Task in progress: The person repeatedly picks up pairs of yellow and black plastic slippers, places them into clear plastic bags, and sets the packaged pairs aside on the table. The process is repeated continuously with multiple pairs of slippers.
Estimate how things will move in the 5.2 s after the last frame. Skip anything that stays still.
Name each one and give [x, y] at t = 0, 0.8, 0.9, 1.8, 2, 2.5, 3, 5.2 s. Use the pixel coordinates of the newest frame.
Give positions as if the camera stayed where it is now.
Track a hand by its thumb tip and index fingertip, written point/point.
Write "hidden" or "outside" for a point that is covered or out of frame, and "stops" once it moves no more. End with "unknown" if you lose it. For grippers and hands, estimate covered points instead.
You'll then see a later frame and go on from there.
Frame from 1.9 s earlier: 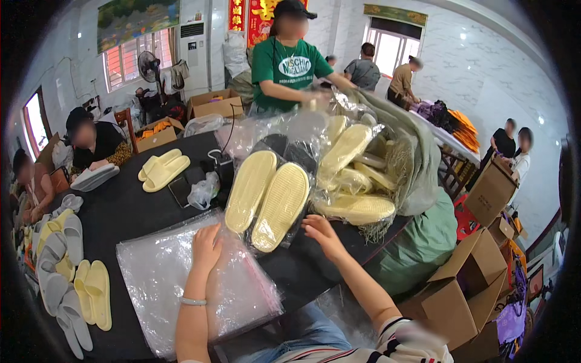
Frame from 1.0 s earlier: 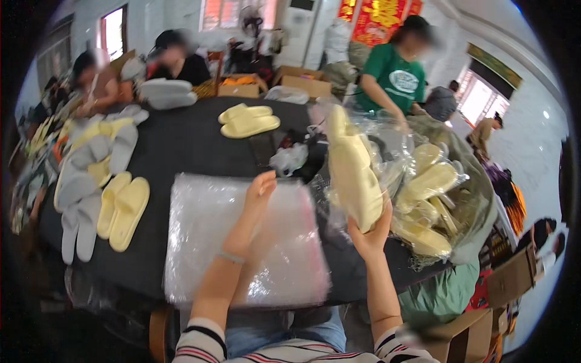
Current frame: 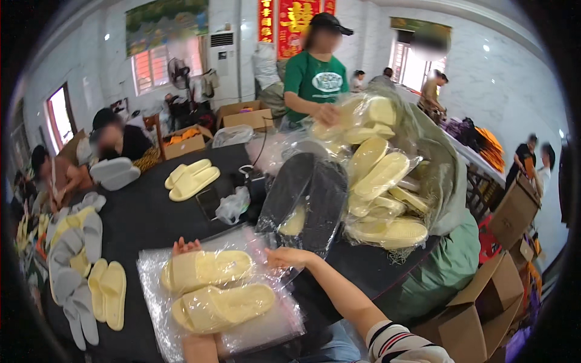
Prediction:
pair of yellow slippers: [216, 289] [216, 289] [219, 290] [218, 291] [221, 293] [226, 301] [227, 298] [218, 294]
clear plastic bag: [221, 286] [221, 283] [224, 283] [232, 282] [234, 283] [243, 290] [245, 288] [220, 286]
left hand: [173, 243]/[180, 241] [170, 239]/[177, 251] [170, 240]/[177, 253] [168, 242]/[177, 248] [170, 239]/[179, 247] [179, 237]/[187, 258] [182, 236]/[192, 256] [165, 295]/[150, 276]
right hand: [266, 249]/[271, 271] [274, 241]/[265, 231] [285, 243]/[276, 230] [272, 243]/[257, 248] [250, 287]/[238, 261] [247, 309]/[233, 286] [223, 304]/[206, 285] [208, 297]/[194, 282]

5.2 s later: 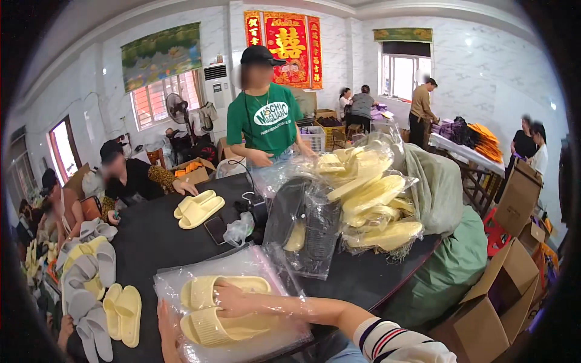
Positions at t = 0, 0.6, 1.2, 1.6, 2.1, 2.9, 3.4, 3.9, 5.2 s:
pair of yellow slippers: [229, 310] [223, 319] [222, 318] [240, 316] [298, 289] [240, 285] [248, 307] [254, 314] [250, 311]
clear plastic bag: [231, 306] [225, 313] [226, 312] [235, 313] [230, 313] stops
left hand: [179, 315]/[164, 299] [160, 303]/[157, 297] [169, 298]/[170, 304] [170, 300]/[171, 304] [170, 304]/[170, 306] [168, 303]/[171, 305] [165, 298]/[168, 300] [166, 285]/[168, 287] [167, 355]/[159, 347]
right hand: [219, 313]/[206, 300] [210, 321]/[197, 310] [209, 321]/[195, 307] [225, 322]/[217, 311] [303, 289]/[296, 280] [251, 286]/[245, 277] [247, 309]/[243, 301] [252, 316]/[248, 309] [249, 312]/[247, 306]

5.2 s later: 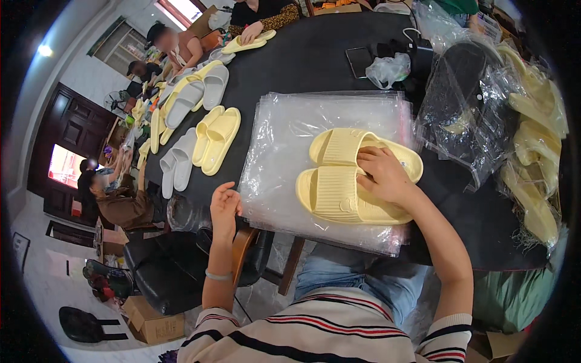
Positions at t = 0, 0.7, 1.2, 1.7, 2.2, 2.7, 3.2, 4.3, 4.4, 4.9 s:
pair of yellow slippers: [357, 176] [357, 177] [406, 118] [329, 139] [331, 141] [320, 141] [233, 148] [207, 170] [207, 168] [203, 175]
left hand: [237, 193]/[233, 182] [290, 175]/[285, 152] [296, 177]/[287, 153] [291, 173]/[280, 154] [296, 167]/[288, 145] [330, 140]/[318, 123] [229, 148]/[229, 142] [206, 164]/[208, 161] [203, 166]/[205, 163] [199, 174]/[200, 171]
right hand: [356, 177]/[358, 167] [357, 178]/[359, 165] [424, 113]/[410, 114] [341, 150]/[334, 128] [372, 124]/[370, 116] [365, 129]/[363, 130] [361, 142]/[362, 140] [370, 145]/[368, 140] stops

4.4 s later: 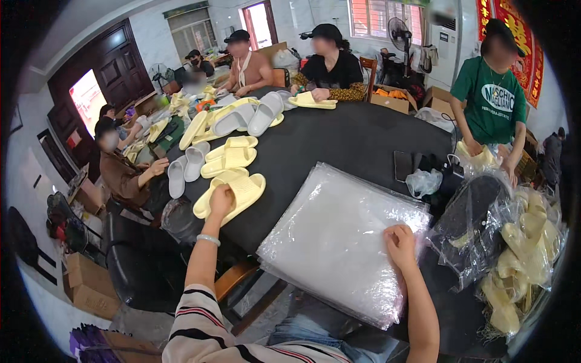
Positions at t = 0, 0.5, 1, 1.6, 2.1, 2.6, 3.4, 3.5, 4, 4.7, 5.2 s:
pair of black slippers: [472, 222] [472, 222] [472, 222] [472, 222] [472, 222] [472, 222] [475, 224] [474, 226] [431, 180] [336, 229] [335, 230]
clear plastic bag: [469, 229] [469, 229] [469, 229] [469, 229] [469, 229] [469, 229] [471, 231] [470, 232] [432, 187] [341, 234] [340, 235]
left hand: [228, 190]/[230, 189] [220, 195]/[221, 193] [228, 189]/[230, 184] [274, 197]/[272, 189] [292, 218]/[288, 200] [286, 222]/[294, 209] [294, 223]/[300, 209] [293, 223]/[300, 209] [295, 224]/[301, 210] [295, 228]/[298, 213] [292, 225]/[298, 215]
right hand: [388, 238]/[388, 233] [386, 236]/[386, 232] [386, 237]/[387, 232] [410, 225]/[421, 211] [391, 231]/[399, 212] [446, 225]/[460, 208] [471, 269]/[470, 266] [477, 270]/[475, 268] [416, 270]/[432, 242] [396, 258]/[396, 258] [392, 273]/[397, 261]

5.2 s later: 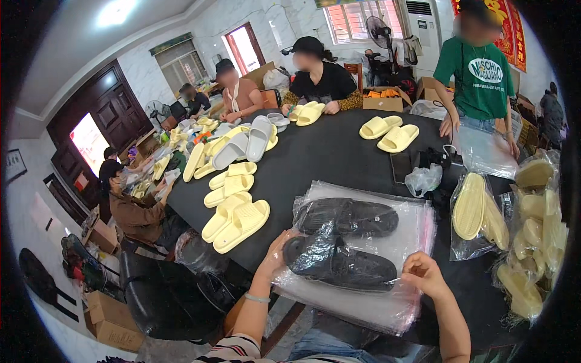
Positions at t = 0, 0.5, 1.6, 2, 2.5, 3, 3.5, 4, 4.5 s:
pair of black slippers: [340, 244] [345, 245] [347, 249] [347, 249] [347, 249] [347, 249] [347, 249] [345, 248] [363, 251]
left hand: [298, 245]/[303, 234] [294, 237]/[296, 229] [282, 252]/[279, 235] [309, 243]/[304, 226] [310, 249]/[304, 231] stops
right hand: [402, 279]/[406, 266] [414, 277]/[418, 266] [408, 275]/[412, 274] [434, 251]/[427, 254] [409, 266]/[401, 256] [418, 235]/[424, 227] [405, 261]/[402, 248] [347, 261]/[345, 232] [366, 256]/[366, 243]

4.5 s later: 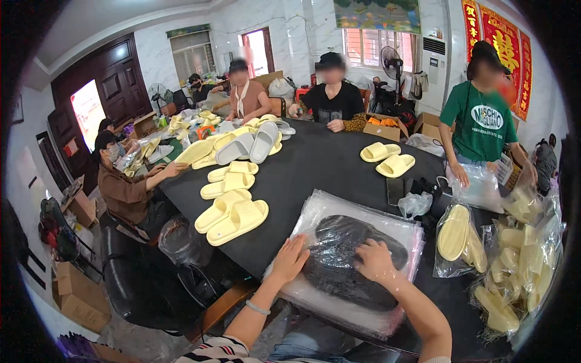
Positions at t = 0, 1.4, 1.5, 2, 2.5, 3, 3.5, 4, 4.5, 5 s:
pair of black slippers: [354, 260] [346, 249] [340, 249] [319, 259] [321, 259] [327, 255] [325, 255] [278, 241] [280, 241] [255, 220]
left hand: [308, 252]/[302, 235] [303, 251]/[303, 238] [299, 249]/[300, 238] [280, 239]/[281, 234] [286, 265]/[285, 258] [322, 258]/[320, 242] [328, 257]/[328, 245] [273, 240]/[269, 235] [281, 278]/[270, 251] [259, 248]/[250, 225]
right hand: [356, 266]/[358, 254] [357, 243]/[355, 236] [355, 244]/[354, 236] [372, 256]/[367, 252] [367, 258]/[364, 254] [367, 258]/[365, 253] [365, 259]/[363, 254] stops

